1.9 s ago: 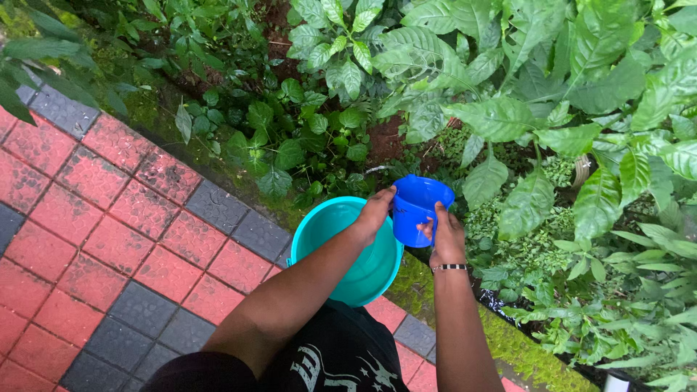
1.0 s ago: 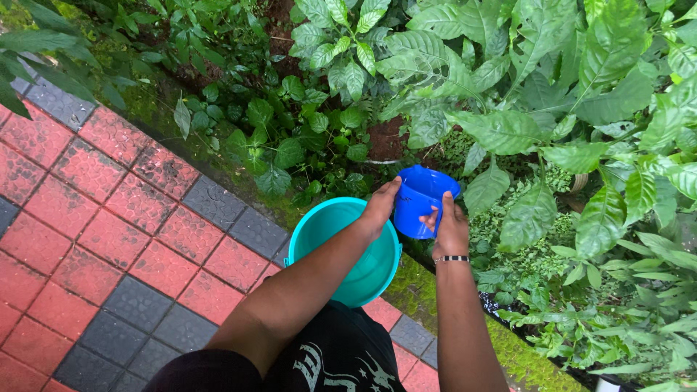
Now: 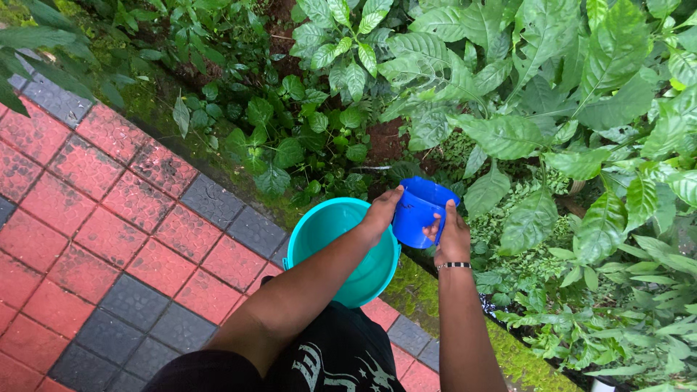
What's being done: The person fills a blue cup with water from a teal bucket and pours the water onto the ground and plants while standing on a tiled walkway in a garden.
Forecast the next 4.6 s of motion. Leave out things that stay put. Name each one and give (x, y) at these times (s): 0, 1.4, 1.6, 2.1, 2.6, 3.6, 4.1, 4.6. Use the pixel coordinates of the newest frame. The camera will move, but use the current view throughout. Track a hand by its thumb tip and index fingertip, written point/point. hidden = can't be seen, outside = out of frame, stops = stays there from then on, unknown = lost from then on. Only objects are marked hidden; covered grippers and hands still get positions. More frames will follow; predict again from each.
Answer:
blue plastic cup: (423, 212) (349, 253) (350, 252) (351, 252) (356, 261) (429, 234) (432, 224) (436, 220)
left hand: (399, 188)/(405, 193) (327, 252)/(327, 250) (330, 261)/(329, 255) (342, 279)/(341, 283) (340, 262)/(337, 257) (403, 208)/(410, 201) (411, 210)/(412, 194) (419, 204)/(420, 189)
right hand: (452, 202)/(437, 216) (357, 256)/(357, 263) (354, 255)/(357, 262) (344, 259)/(355, 264) (367, 272)/(365, 273) (440, 250)/(434, 246) (448, 238)/(443, 236) (458, 236)/(451, 234)

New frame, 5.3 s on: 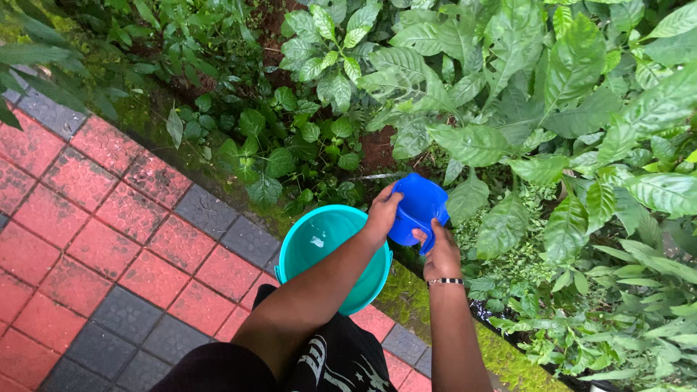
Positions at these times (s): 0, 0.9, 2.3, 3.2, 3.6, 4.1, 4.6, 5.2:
blue plastic cup: (418, 209) (404, 205) (395, 196) (393, 194) (398, 195) (396, 196) (398, 191) (407, 192)
left hand: (400, 194)/(403, 182) (383, 189)/(386, 179) (374, 180)/(378, 169) (374, 177)/(379, 166) (376, 177)/(381, 166) (377, 173)/(382, 167) (379, 167)/(384, 166) (389, 164)/(394, 164)
right hand: (435, 221)/(430, 220) (419, 215)/(412, 213) (408, 206)/(400, 203) (409, 204)/(400, 202) (413, 205)/(404, 202) (415, 200)/(404, 203) (416, 196)/(403, 200) (427, 196)/(413, 196)

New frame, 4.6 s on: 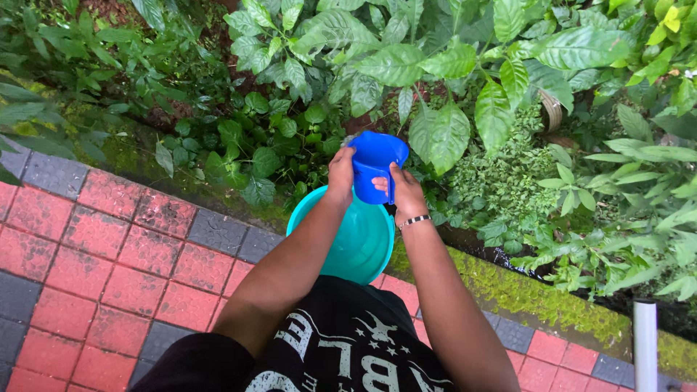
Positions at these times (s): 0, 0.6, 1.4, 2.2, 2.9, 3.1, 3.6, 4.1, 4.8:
left hand: (351, 149)/(358, 147) (359, 143)/(366, 141) (354, 140)/(359, 137) (349, 136)/(355, 134) (347, 136)/(353, 133) (347, 137)/(355, 136) (347, 137)/(354, 135) (350, 136)/(357, 136) (357, 140)/(363, 140)
right hand: (393, 165)/(384, 173) (403, 161)/(392, 166) (399, 158)/(389, 162) (394, 152)/(387, 161) (393, 151)/(384, 160) (393, 153)/(384, 161) (392, 151)/(385, 158) (396, 152)/(388, 159) (403, 157)/(394, 163)

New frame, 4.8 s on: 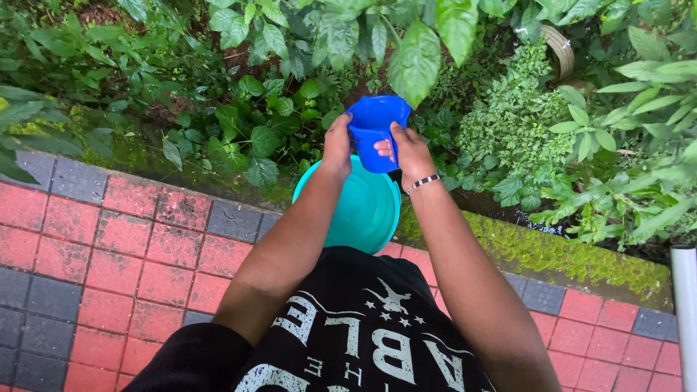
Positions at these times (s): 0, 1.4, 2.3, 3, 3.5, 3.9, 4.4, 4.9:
blue plastic cup: (378, 132) (451, 189) (470, 187) (473, 183) (482, 183) (483, 186) (486, 182) (476, 175)
left hand: (348, 115)/(355, 115) (415, 171)/(421, 168) (430, 175)/(440, 177) (433, 176)/(442, 176) (442, 177)/(450, 177) (444, 179)/(449, 178) (446, 175)/(453, 175) (440, 173)/(440, 166)
right hand: (394, 124)/(387, 132) (470, 193)/(464, 205) (495, 183)/(489, 203) (500, 179)/(499, 198) (510, 184)/(508, 204) (512, 186)/(509, 205) (511, 181)/(510, 203) (506, 188)/(502, 197)

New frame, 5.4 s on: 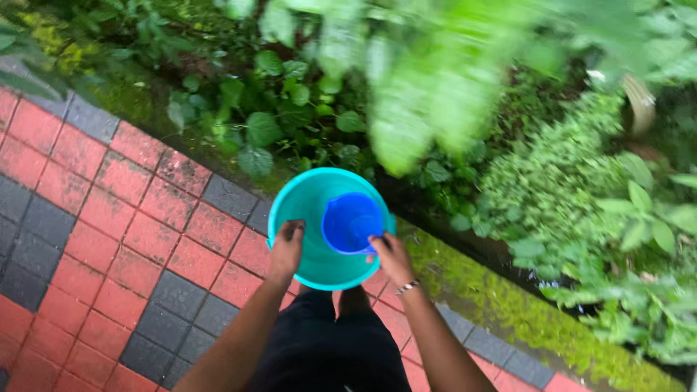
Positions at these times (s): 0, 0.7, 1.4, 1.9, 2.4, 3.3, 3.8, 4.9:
blue plastic cup: (353, 223) (368, 229) (362, 215) (404, 237) (430, 253) (431, 262) (437, 263) (426, 266)
teal plastic bucket: (329, 229) (361, 235) (372, 234) (415, 257) (447, 280) (477, 253) stops
left hand: (300, 227)/(302, 223) (322, 241)/(314, 232) (318, 237)/(313, 237) (353, 248)/(345, 243) (381, 270)/(375, 270) (435, 276)/(417, 270) (417, 278)/(404, 274) (406, 299)/(405, 288)
right hand: (372, 239)/(370, 243) (391, 240)/(396, 236) (431, 240)/(450, 227) (468, 267)/(491, 256) (496, 289)/(517, 280) (446, 251)/(435, 234) (455, 262)/(460, 264) (444, 268)/(453, 267)

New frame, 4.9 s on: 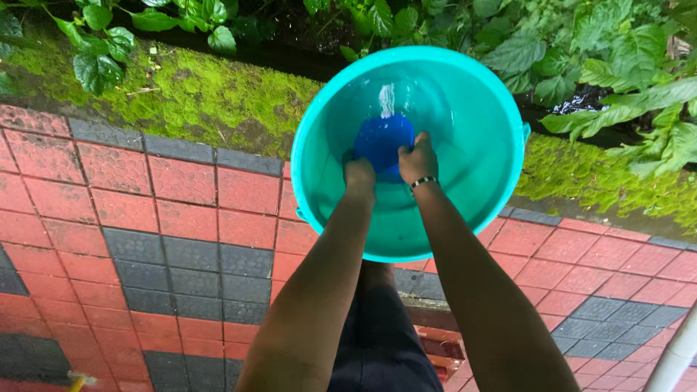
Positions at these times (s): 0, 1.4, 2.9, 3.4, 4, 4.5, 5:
blue plastic cup: (383, 146) (455, 243) hidden hidden hidden hidden hidden
left hand: (370, 191)/(368, 176) (384, 246)/(410, 232) unknown
right hand: (404, 145)/(416, 139) (476, 277)/(482, 270) unknown

